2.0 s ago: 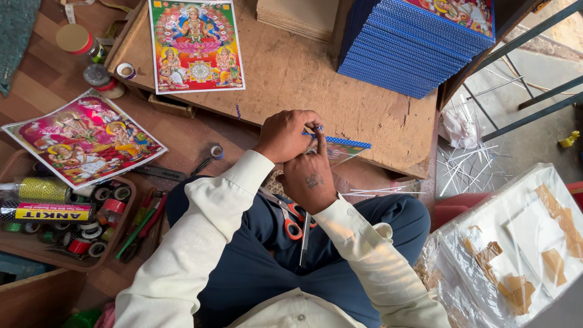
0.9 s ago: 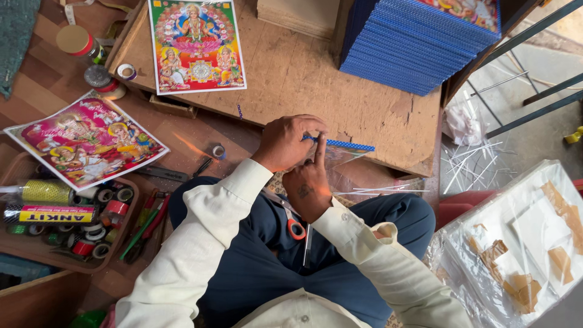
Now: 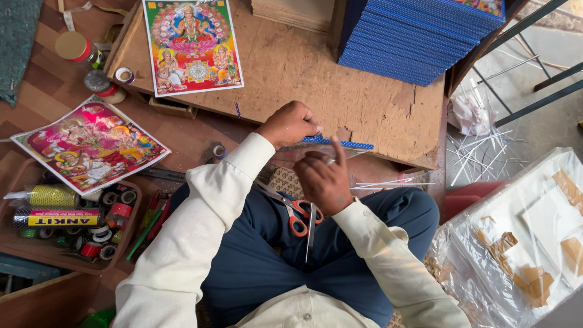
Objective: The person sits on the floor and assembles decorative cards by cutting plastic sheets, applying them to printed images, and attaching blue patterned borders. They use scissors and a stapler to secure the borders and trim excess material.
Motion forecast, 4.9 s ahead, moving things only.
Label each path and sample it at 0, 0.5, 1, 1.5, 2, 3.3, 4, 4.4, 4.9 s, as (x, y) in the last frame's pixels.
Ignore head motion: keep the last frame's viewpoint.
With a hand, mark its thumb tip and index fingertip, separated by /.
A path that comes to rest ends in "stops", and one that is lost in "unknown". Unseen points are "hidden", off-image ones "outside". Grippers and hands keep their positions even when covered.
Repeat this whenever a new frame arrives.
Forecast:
deity picture board with blue borders: (312, 149) (309, 148) (318, 148) (324, 149) (339, 143) (275, 107) (237, 79) (244, 80) (251, 74)
orange-handled scissors: (289, 206) (289, 206) (289, 206) (289, 206) hidden (293, 214) (322, 229) (318, 222) (311, 217)
left hand: (318, 131)/(313, 131) (314, 132)/(311, 132) (317, 137)/(319, 130) (321, 143)/(318, 133) (279, 191)/(273, 168) (281, 188)/(279, 171) (281, 172)/(276, 152) (287, 172)/(282, 163) (291, 174)/(288, 166)
right hand: (297, 166)/(299, 163) (317, 145)/(323, 135) (321, 145)/(322, 137) (383, 171)/(357, 175) (366, 187)/(352, 166) (298, 221)/(304, 209) (326, 276)/(299, 224) (310, 266)/(299, 217) (293, 244)/(297, 217)

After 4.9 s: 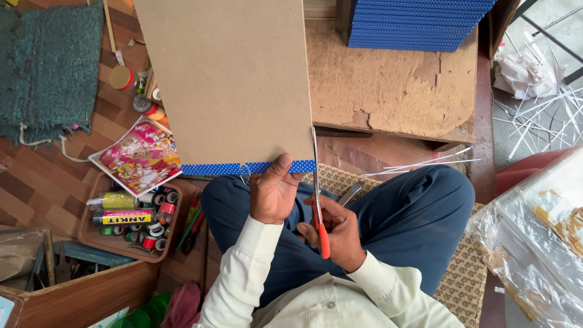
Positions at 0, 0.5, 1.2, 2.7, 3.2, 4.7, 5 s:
deity picture board with blue borders: (232, 71) (241, 77) (249, 88) (292, 124) (287, 122) (313, 114) (342, 112)
orange-handled scissors: (318, 200) (322, 196) (325, 186) (361, 154) (349, 155) (318, 215) (318, 215)
left hand: (284, 158)/(282, 152) (290, 167)/(290, 156) (295, 176)/(293, 170) (304, 214)/(305, 196) (302, 208)/(306, 201) (368, 214)/(376, 164) (321, 176)/(303, 138)
right hand: (299, 227)/(303, 201) (300, 216)/(306, 192) (299, 207)/(306, 183) (330, 169)/(342, 141) (320, 185)/(327, 152) (337, 172)/(349, 135) (346, 161)/(341, 156)

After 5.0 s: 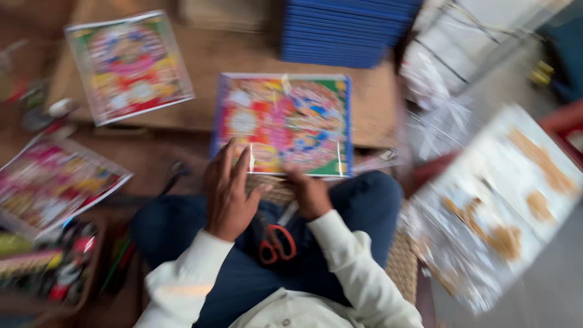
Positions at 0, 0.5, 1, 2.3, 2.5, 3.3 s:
deity picture board with blue borders: (283, 125) (253, 119) (254, 110) stops
roll of blue dotted tape: hidden (170, 167) (170, 167) (244, 179) (248, 179) (218, 173)
left hand: (268, 191)/(246, 154) (219, 163)/(203, 140) (204, 157)/(186, 140) (240, 190)/(238, 181) (247, 188)/(245, 179) (231, 177)/(219, 176)
right hand: (290, 173)/(284, 168) (267, 150)/(264, 149) (272, 153)/(272, 157) (271, 174)/(257, 174) (266, 177)/(259, 174) (309, 148)/(309, 153)

